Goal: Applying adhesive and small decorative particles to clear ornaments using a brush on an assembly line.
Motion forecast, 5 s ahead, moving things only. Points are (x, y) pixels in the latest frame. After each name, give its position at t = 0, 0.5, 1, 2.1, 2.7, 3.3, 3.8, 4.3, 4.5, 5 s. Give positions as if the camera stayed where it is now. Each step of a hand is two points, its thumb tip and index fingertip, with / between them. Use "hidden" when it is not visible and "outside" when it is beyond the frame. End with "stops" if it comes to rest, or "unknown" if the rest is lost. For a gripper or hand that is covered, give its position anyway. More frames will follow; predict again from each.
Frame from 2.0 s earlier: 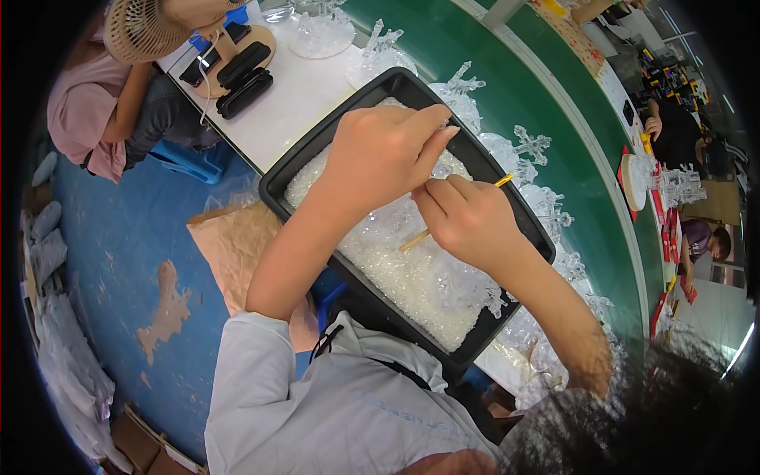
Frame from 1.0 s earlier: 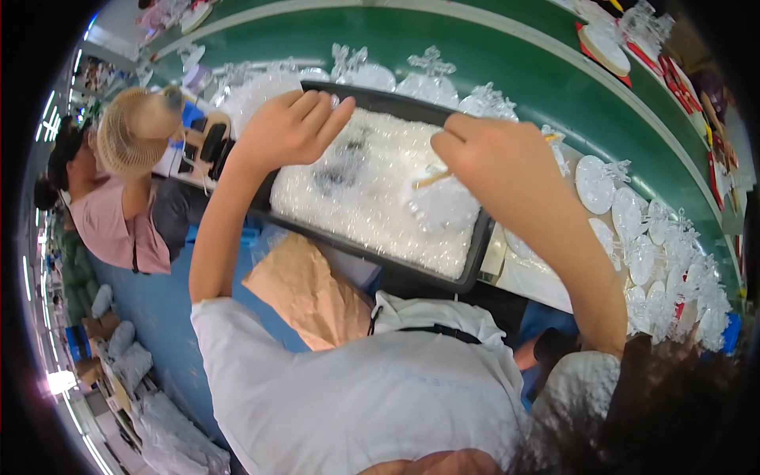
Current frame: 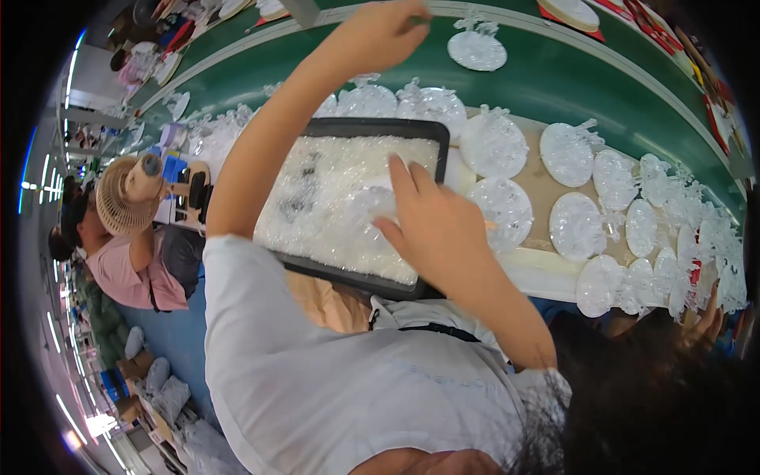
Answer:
thin wooden brush with gold ferrule: (457, 228) (400, 175) (398, 170) (416, 176) (390, 233) (386, 237) (376, 209) (248, 134) (264, 147) (328, 196)
clear cross ornament on round base: (374, 211) (369, 157) (384, 185) (354, 180) (336, 177) (322, 184) (300, 182) (225, 150) (230, 188) (212, 166)
clear cross ornament on round base: (178, 103) (178, 103) (178, 103) (178, 103) (178, 103) (178, 103) (178, 103) (178, 103) (178, 103) (264, 74)
left hand: (435, 39)/(429, 24) (332, 249)/(325, 190) (338, 243)/(332, 177) (306, 191)/(301, 164) (285, 154)/(309, 135) (244, 151)/(286, 129) (241, 185)/(258, 162) (227, 273)/(236, 268) (233, 279)/(239, 275) (245, 61)/(237, 50)
right hand: (402, 219)/(409, 173) (382, 173)/(383, 168) (388, 194)/(395, 166) (381, 161)/(376, 139) (377, 198)/(369, 177) (370, 209)/(376, 186) (345, 187)/(351, 178) (202, 160)/(210, 163) (205, 170)/(212, 176) (326, 104)/(345, 111)

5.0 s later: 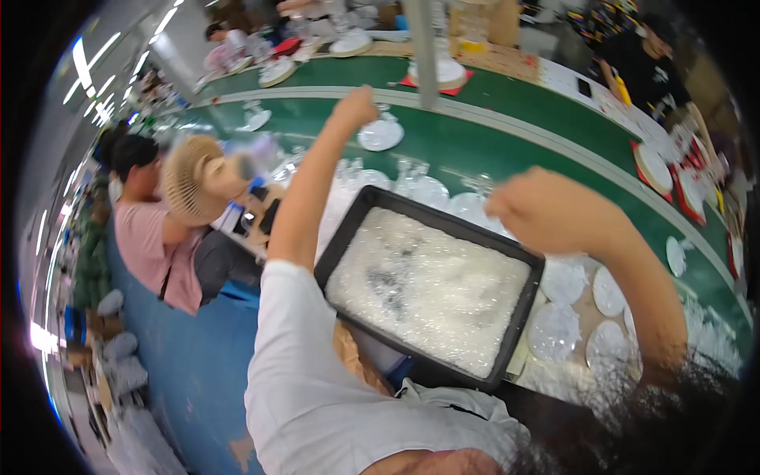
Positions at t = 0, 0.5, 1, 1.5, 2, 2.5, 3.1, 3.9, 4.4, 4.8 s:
thin wooden brush with gold ferrule: (437, 283) (513, 374) (476, 300) (467, 297) (512, 279) (472, 278) (476, 265) (454, 329) (461, 322) (486, 288)
clear cross ornament on round base: (380, 131) (377, 121) (432, 278) (425, 286) (432, 296) (440, 280) (443, 283) (454, 317) (478, 318) (507, 332)
left hand: (367, 109)/(361, 93) (361, 92)/(366, 84) (389, 229)/(391, 221) (411, 246)/(420, 224) (422, 264)/(423, 255) (414, 269)/(409, 250) (353, 251)/(353, 231) (400, 279)/(421, 235) (393, 274)/(409, 226) (468, 285)/(485, 226)
right hand: (504, 220)/(508, 228) (518, 376)/(515, 358) (446, 319)/(448, 313) (448, 297)/(451, 290) (483, 289)/(488, 277) (450, 283)/(443, 252) (439, 254)/(450, 261) (469, 282)/(457, 281) (467, 275)/(447, 277) (461, 261)/(449, 274)

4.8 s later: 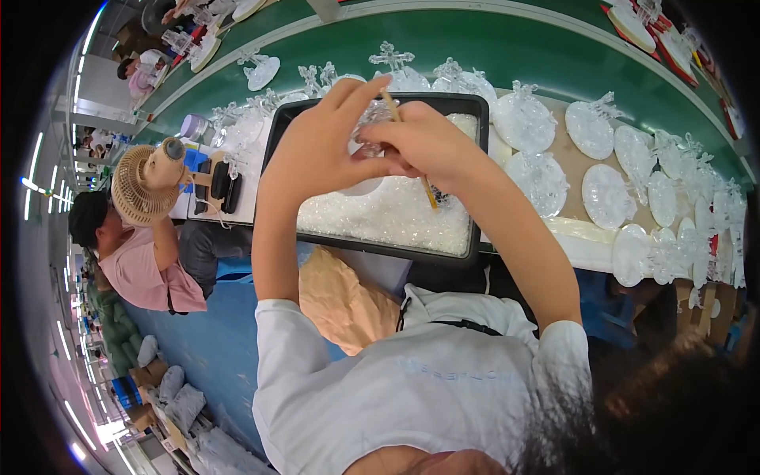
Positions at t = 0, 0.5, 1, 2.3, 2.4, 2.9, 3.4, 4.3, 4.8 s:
thin wooden brush with gold ferrule: (411, 148) (495, 141) (438, 216) (449, 204) (450, 203) (455, 212) (440, 199) (493, 186) (476, 191)
clear cross ornament on round base: (366, 152) (363, 132) (374, 140) (380, 145) (379, 142) (375, 145) (382, 159) (386, 159) (378, 156)
left hand: (385, 150)/(377, 83) (335, 128)/(344, 93) (377, 165)/(380, 147) (377, 165)/(375, 148) (378, 167)/(371, 149) (375, 166)/(372, 147) (367, 173)/(380, 144) (360, 160)/(373, 132) (356, 174)/(363, 155)
right hand: (365, 128)/(363, 148) (566, 127)/(507, 106) (418, 228)/(426, 214) (435, 213)/(435, 197) (440, 211)/(439, 195) (443, 209)/(438, 196) (428, 198)/(424, 186) (498, 191)/(516, 194) (476, 194)/(485, 194)

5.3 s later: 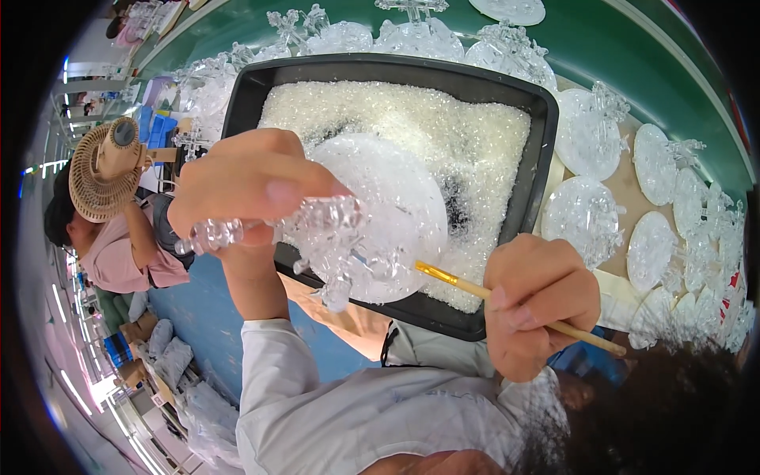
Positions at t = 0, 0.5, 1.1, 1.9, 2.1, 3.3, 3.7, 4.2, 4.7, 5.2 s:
thin wooden brush with gold ferrule: (520, 308) (514, 318) (500, 323) (533, 339) hidden hidden (441, 96) (426, 133) (411, 171) (440, 148)
clear cross ornament on round base: (362, 220) (348, 215) (348, 206) (337, 190) hidden hidden hidden hidden hidden hidden
clear cross ornament on round base: (508, 8) (508, 8) (508, 8) (508, 8) (508, 8) (456, 109) (435, 172) (430, 194) (385, 179) (402, 186)
left hand: (250, 265)/(302, 191) (231, 234)/(281, 143) (243, 190)/(294, 122) (291, 125)/(310, 94) outside (381, 203)/(385, 146) (380, 203)/(373, 118) (382, 215)/(377, 144) (403, 222)/(386, 156) (397, 225)/(383, 170)
right hand: (509, 316)/(518, 318) (499, 325)/(512, 327) (492, 330)/(496, 331) (536, 360)/(541, 339) unknown

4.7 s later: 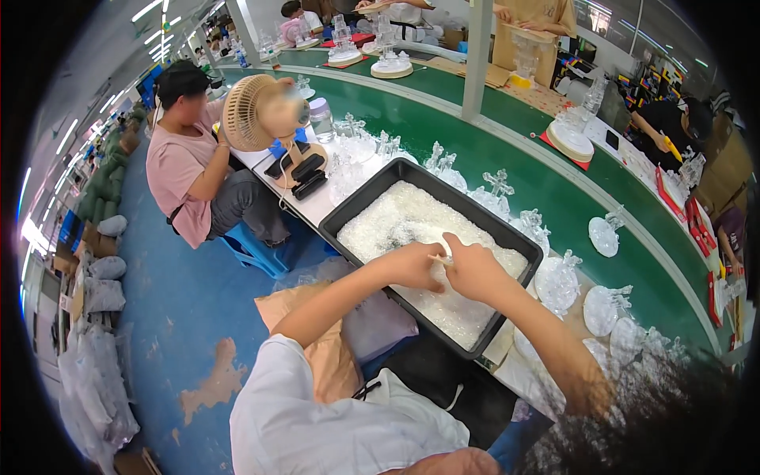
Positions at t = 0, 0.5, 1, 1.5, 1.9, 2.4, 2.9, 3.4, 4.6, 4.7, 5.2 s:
thin wooden brush with gold ferrule: (457, 266) (478, 260) (499, 257) (505, 270) (492, 289) (473, 299) (485, 291) (483, 287) (510, 248) (509, 248) (501, 218)
clear cross ornament on round base: (442, 264) (444, 275) (462, 273) (471, 255) (470, 251) (428, 255) (431, 234) (424, 242) (459, 253) (459, 253) (469, 257)
left hand: (434, 296)/(439, 258) (430, 296)/(433, 265) (444, 288)/(444, 264) (451, 219)/(455, 235) (435, 205)/(458, 208) (427, 217)/(457, 209) (428, 199)/(457, 190) (410, 199)/(445, 195) (420, 211)/(415, 224) (425, 208)/(426, 214) (492, 242)/(504, 221)
right hand: (447, 272)/(449, 245) (461, 277)/(467, 266) (476, 258)/(493, 252) (490, 278)/(500, 276) (492, 285)/(496, 272) (476, 285)/(479, 263) (481, 277)/(485, 262) (475, 274)/(475, 261) (505, 248)/(507, 242) (502, 247)/(506, 241) (502, 232)/(506, 226)

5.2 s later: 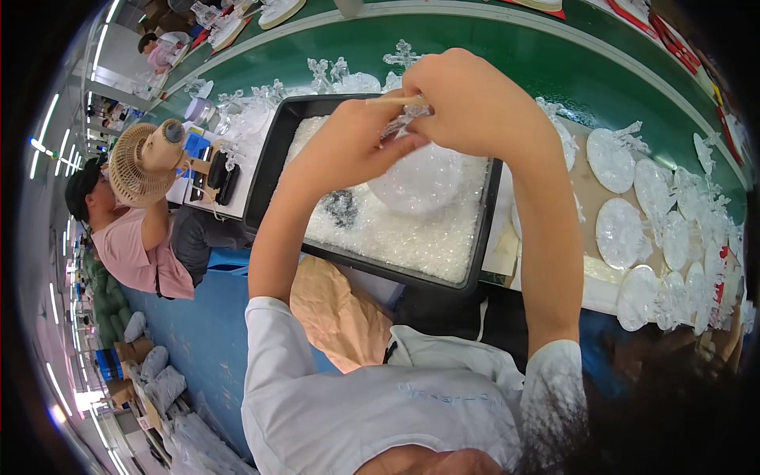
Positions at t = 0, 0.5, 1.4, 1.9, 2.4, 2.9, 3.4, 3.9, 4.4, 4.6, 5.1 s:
thin wooden brush with gold ferrule: (416, 101) (466, 240) (448, 271) (438, 262) (439, 262) (442, 263) (441, 259) (434, 260) (452, 256) (454, 250) (462, 248)
clear cross ornament on round base: (414, 164) (402, 141) (409, 143) (410, 142) (408, 152) (404, 141) (400, 141) (400, 149) (407, 142) (405, 143) (409, 155)
left hand: (418, 138)/(422, 103) (377, 135)/(379, 99) (373, 183)/(370, 145) (375, 180)/(379, 128) (360, 186)/(344, 147) (371, 144)/(355, 134) (372, 126)/(362, 119) (374, 119)/(370, 98) (386, 144)/(376, 127) (389, 155)/(378, 126) (390, 168)/(390, 139)
right hand: (426, 119)/(429, 108) (488, 268)/(469, 225) (424, 274)/(436, 254) (419, 274)/(432, 254) (420, 270)/(433, 254) (429, 266)/(434, 253) (431, 255)/(433, 250) (422, 253)/(421, 237) (439, 248)/(437, 237) (437, 244)/(442, 231) (446, 235)/(445, 221)

